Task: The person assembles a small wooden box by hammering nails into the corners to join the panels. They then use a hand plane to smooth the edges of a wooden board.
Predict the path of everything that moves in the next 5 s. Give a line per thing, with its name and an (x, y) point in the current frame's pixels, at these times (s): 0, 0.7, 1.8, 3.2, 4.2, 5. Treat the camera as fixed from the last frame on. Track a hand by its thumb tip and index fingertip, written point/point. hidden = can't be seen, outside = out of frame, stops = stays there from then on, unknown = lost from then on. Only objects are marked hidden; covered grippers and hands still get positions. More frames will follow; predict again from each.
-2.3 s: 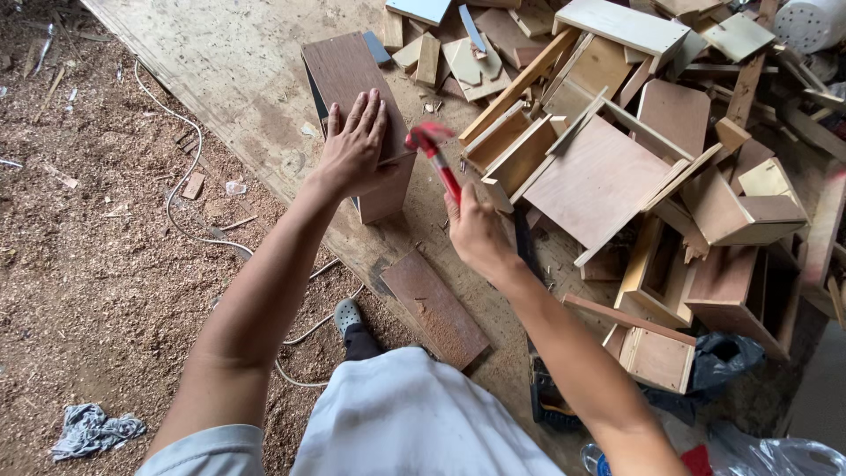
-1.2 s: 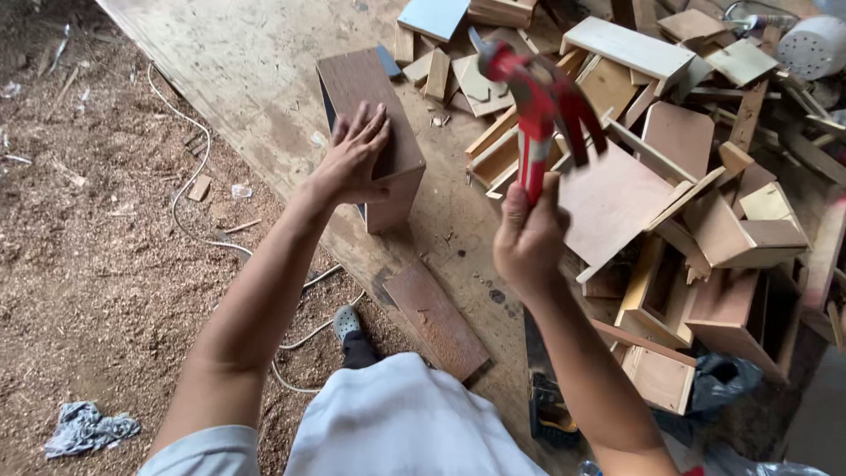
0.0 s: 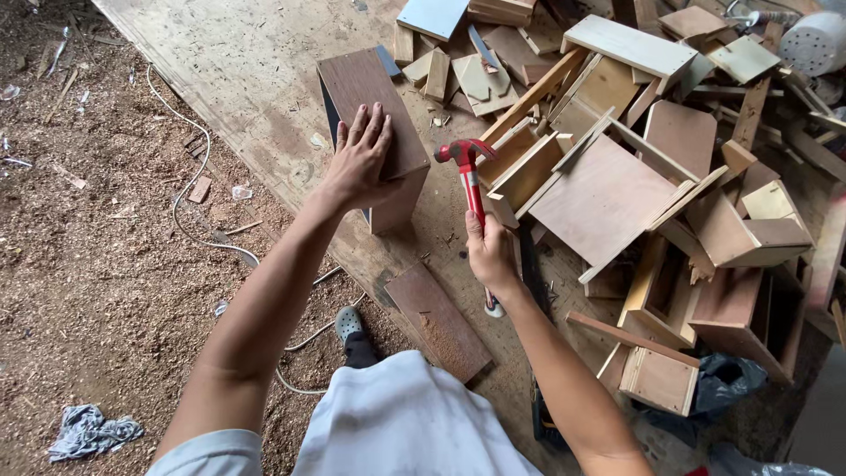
red claw hammer: (473, 196) (471, 213) (491, 294) (494, 288) (484, 298) (484, 298)
brown wooden box with divider: (374, 135) (363, 105) (404, 129) (412, 145) stops
left hand: (401, 186)/(387, 115) (372, 73)/(360, 38) (383, 119)/(406, 92) (431, 222)/(448, 198) (496, 318)/(506, 310) (502, 298)/(498, 298)
right hand: (469, 213)/(469, 231) (463, 228)/(461, 248) (479, 298)/(477, 306) (486, 313)/(497, 298) (528, 317)/(527, 317) (525, 300)/(524, 299)

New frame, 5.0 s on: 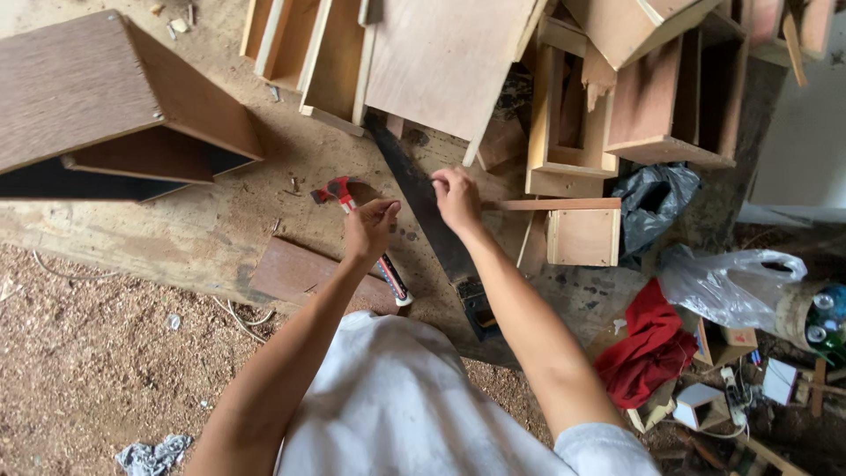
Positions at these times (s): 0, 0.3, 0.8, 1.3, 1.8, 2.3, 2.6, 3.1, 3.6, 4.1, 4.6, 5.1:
red claw hammer: (360, 225) (360, 225) (360, 225) (360, 225) (369, 231) (275, 263) (143, 311) (123, 288) (18, 269) (5, 230) outside outside
small metal nail: hidden hidden (347, 227) (309, 235) (285, 240) hidden hidden hidden hidden (84, 126) (92, 128) (90, 127)
left hand: (397, 206)/(396, 204) (366, 217)/(366, 213) (343, 230)/(345, 223) (312, 241)/(312, 230) (284, 246)/(286, 240) (270, 246)/(257, 205) (235, 249)/(214, 216) (191, 248)/(187, 220) (43, 130)/(50, 130) (66, 118)/(73, 119) (75, 121)/(77, 120) (77, 118)/(79, 119)
right hand: (435, 181)/(434, 179) (439, 183)/(438, 180) (452, 179)/(455, 178) (362, 199)/(362, 199) (384, 221)/(398, 195) (308, 240)/(306, 229) (235, 256)/(225, 240) (217, 229)/(221, 232) (169, 199)/(193, 204) (188, 183)/(205, 185) (176, 155)/(187, 157) (141, 147)/(165, 153)

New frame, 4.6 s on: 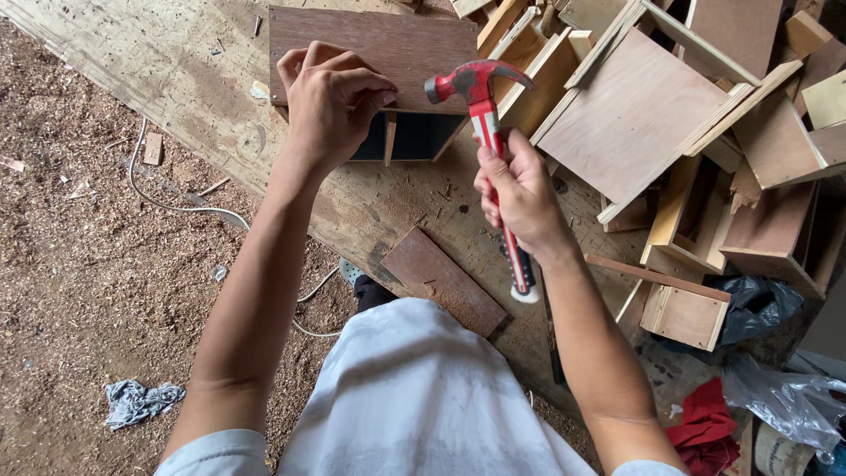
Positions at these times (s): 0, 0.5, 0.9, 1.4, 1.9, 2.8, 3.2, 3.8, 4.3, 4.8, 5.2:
red claw hammer: (493, 152) (500, 143) (464, 130) (432, 127) (432, 121) (442, 122) (435, 117) (424, 122) (449, 108) (431, 121) (425, 126)
right hand: (481, 150)/(475, 152) (486, 139)/(485, 147) (460, 135)/(468, 154) (437, 134)/(454, 146) (440, 132)/(456, 145) (445, 132)/(455, 149) (442, 128)/(461, 148) (438, 133)/(450, 144) (452, 122)/(456, 143) (437, 134)/(451, 143) (436, 140)/(450, 154)

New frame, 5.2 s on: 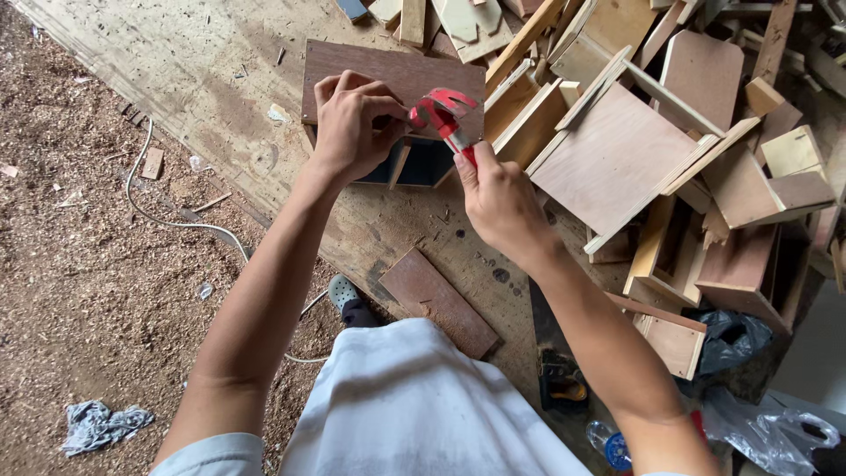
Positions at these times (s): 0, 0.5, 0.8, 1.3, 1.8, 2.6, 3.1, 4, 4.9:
red claw hammer: (457, 143) (456, 141) (456, 143) (473, 129) (467, 137) (487, 118) (449, 137) (449, 141) (472, 141)
left hand: (407, 122)/(406, 120) (404, 122)/(405, 120) (403, 122)/(405, 121) (406, 125)/(405, 122) (408, 124)/(404, 120) (394, 137)/(403, 120) (395, 136)/(400, 124) (386, 139)/(384, 131) (386, 142)/(384, 136)
right hand: (459, 159)/(468, 173) (459, 161)/(470, 174) (459, 160)/(469, 170) (465, 149)/(472, 163) (458, 154)/(463, 165) (480, 139)/(484, 152) (456, 161)/(463, 162) (454, 159)/(463, 171) (463, 156)/(463, 159)

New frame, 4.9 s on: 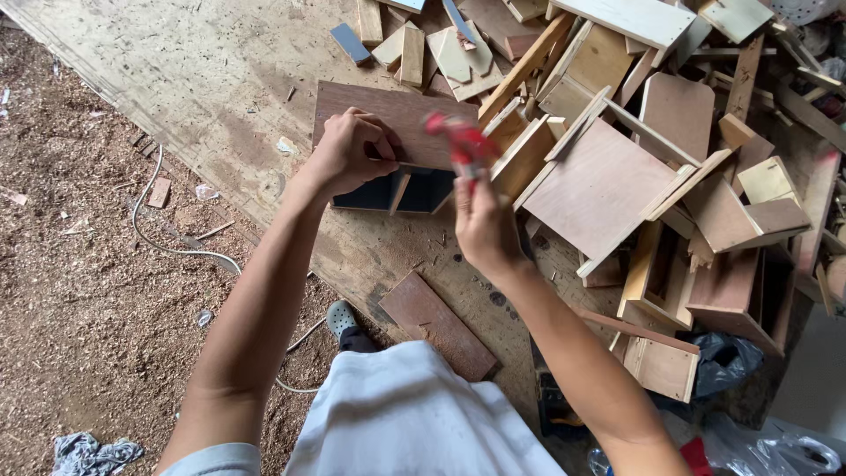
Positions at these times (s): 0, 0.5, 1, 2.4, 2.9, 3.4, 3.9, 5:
red claw hammer: (467, 161) (465, 160) (438, 179) (503, 224) (495, 290) (494, 285) (494, 289) (504, 294)
reddish-brown rectangular plywood board: (438, 325) (438, 325) (438, 325) (438, 325) (438, 325) (438, 325) (438, 325) (441, 278)
left hand: (389, 165)/(387, 159) (388, 165)/(386, 157) (388, 165)/(387, 159) (392, 159)/(382, 150) (422, 264)/(423, 260) (430, 260)/(420, 266) (442, 266)/(424, 280) (373, 268)/(371, 275)
right hand: (459, 175)/(459, 179) (454, 180)/(455, 183) (443, 187)/(459, 193) (496, 224)/(485, 238) (478, 283)/(485, 294) (475, 288)/(480, 294) (475, 295)/(480, 303) (424, 319)/(454, 273)

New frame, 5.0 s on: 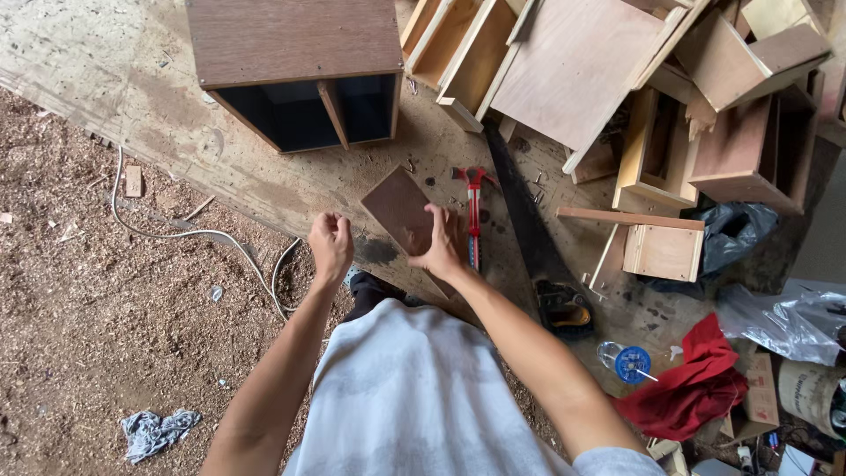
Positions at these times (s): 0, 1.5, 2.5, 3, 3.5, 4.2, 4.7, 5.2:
red claw hammer: (475, 222) (475, 222) (484, 218) (484, 165) (441, 7) outside (411, 61) (374, 14)
brown wooden box with divider: (301, 69) (301, 69) (301, 69) (301, 69) (301, 69) (323, 85) (323, 100) (316, 95)
reddish-brown rectangular plywood board: (408, 221) (510, 166) (498, 170) stops
left hand: (342, 221)/(342, 229) (360, 209)/(364, 216) (387, 170)/(391, 166) (279, 31)/(286, 36) (306, 12)/(305, 11) (303, 19)/(296, 15) outside (307, 61)/(298, 44)
right hand: (408, 263)/(429, 209) (496, 208)/(532, 163) (471, 237)/(480, 224) (479, 201)/(481, 182) (443, 83)/(446, 55) (383, 45)/(407, 21) (388, 109)/(422, 95) (364, 68)/(388, 51)

